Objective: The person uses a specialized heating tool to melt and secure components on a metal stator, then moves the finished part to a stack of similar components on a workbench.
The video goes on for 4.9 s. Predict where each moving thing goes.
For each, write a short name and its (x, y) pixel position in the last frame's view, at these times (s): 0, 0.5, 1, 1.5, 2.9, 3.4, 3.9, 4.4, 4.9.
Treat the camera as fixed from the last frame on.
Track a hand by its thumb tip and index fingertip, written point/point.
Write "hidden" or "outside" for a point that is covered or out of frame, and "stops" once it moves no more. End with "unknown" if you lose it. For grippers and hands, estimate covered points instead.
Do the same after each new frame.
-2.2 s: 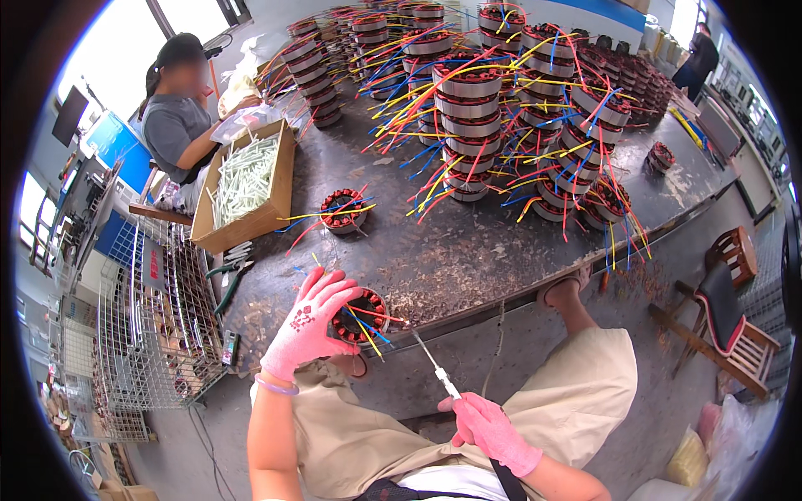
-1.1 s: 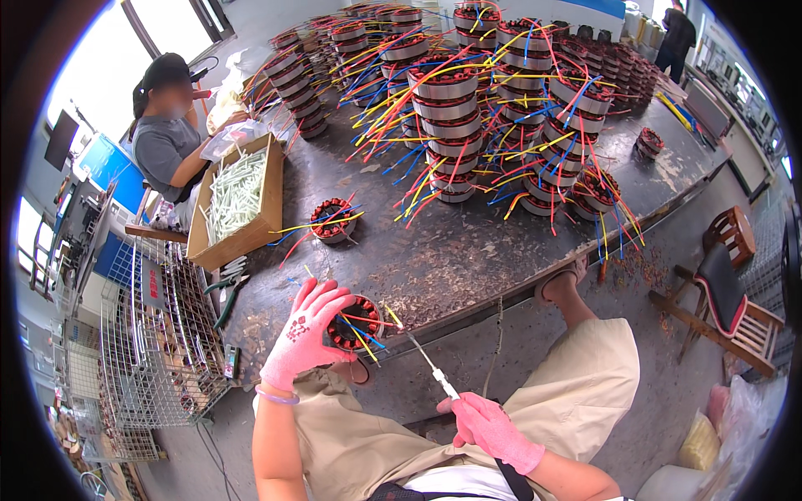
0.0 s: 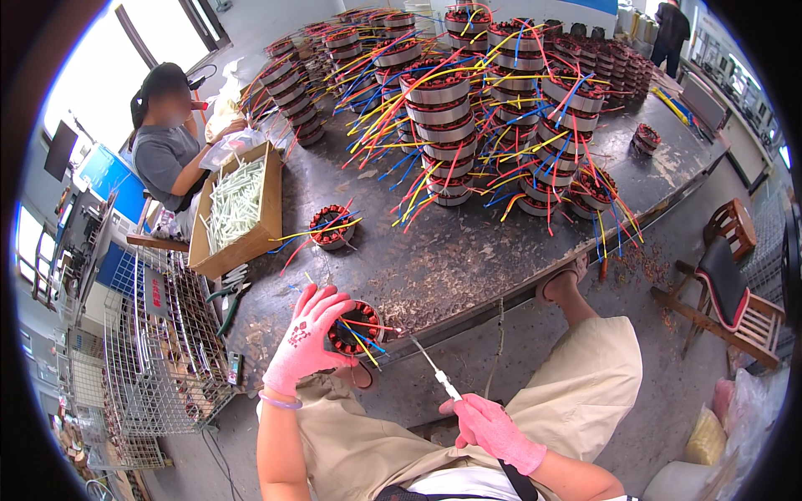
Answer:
gas torch with thin nozzle: (451, 391) (488, 390) (547, 380) (547, 372) (574, 367) (571, 368) (478, 394) (479, 387) (464, 403)
metal stator with colored wires: (353, 327) (346, 323) (316, 213) (326, 211) hidden (325, 217) stops
metal stator with colored wires: (435, 81) (435, 81) (435, 81) (435, 81) (430, 68) (398, 118) (356, 318) stops
left hand: (352, 363)/(354, 304) (357, 349)/(339, 297) (333, 232)/(300, 204) (339, 225)/(313, 206) (452, 96)/(405, 48) (418, 158)/(368, 88) (371, 348)/(348, 286) (397, 340)/(354, 278) (368, 349)/(349, 285)
right hand: (459, 404)/(442, 413) (497, 402)/(475, 407) (561, 390)/(527, 397) (561, 384)/(529, 390) (584, 377)/(574, 407) (579, 382)/(558, 400) (485, 407)/(469, 410) (487, 398)/(471, 405) (471, 416)/(458, 420)

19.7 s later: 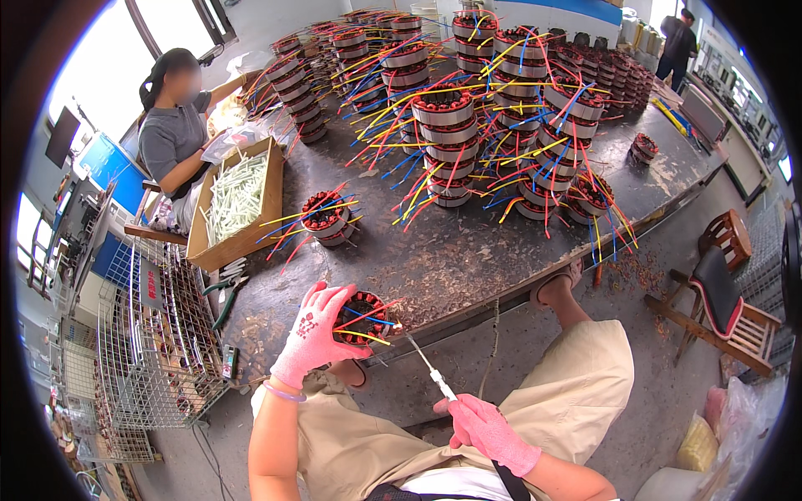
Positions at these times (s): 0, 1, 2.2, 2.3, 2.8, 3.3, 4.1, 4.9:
gas torch with thin nozzle: (446, 390) (446, 388) (488, 371) (494, 369) (496, 364) (499, 365) (483, 377) (450, 392)
metal stator with colored wires: (358, 319) (358, 319) (335, 307) stops
right hand: (454, 404)/(436, 411) (453, 405)/(436, 412) (498, 383)/(475, 389) (506, 380)/(484, 387) (509, 375)/(492, 394) (509, 376)/(490, 385) (493, 390)/(473, 392) (461, 409)/(441, 413)

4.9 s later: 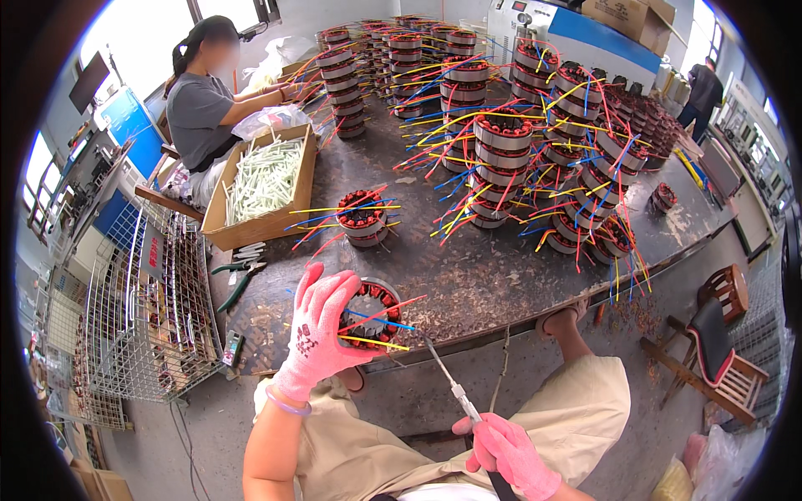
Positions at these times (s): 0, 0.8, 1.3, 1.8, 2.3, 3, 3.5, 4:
gas torch with thin nozzle: (470, 408) (469, 407) (470, 407) (480, 403) (521, 390) (469, 395) (472, 396) (499, 395)
metal stator with colored wires: (366, 313) (368, 314) (368, 314) (364, 318) (370, 328) (376, 327) (368, 326) (379, 322)
left hand: (376, 344)/(358, 281) (377, 346)/(360, 281) (376, 346)/(358, 281) (377, 353)/(358, 279) (382, 372)/(375, 290) (370, 363)/(384, 298) (372, 356)/(380, 294) (245, 342)/(228, 334)
right hand: (480, 426)/(457, 428) (479, 425)/(456, 428) (477, 426)/(455, 430) (491, 419)/(468, 421) (529, 405)/(503, 405) (478, 407)/(458, 412) (483, 408)/(464, 413) (509, 408)/(485, 410)

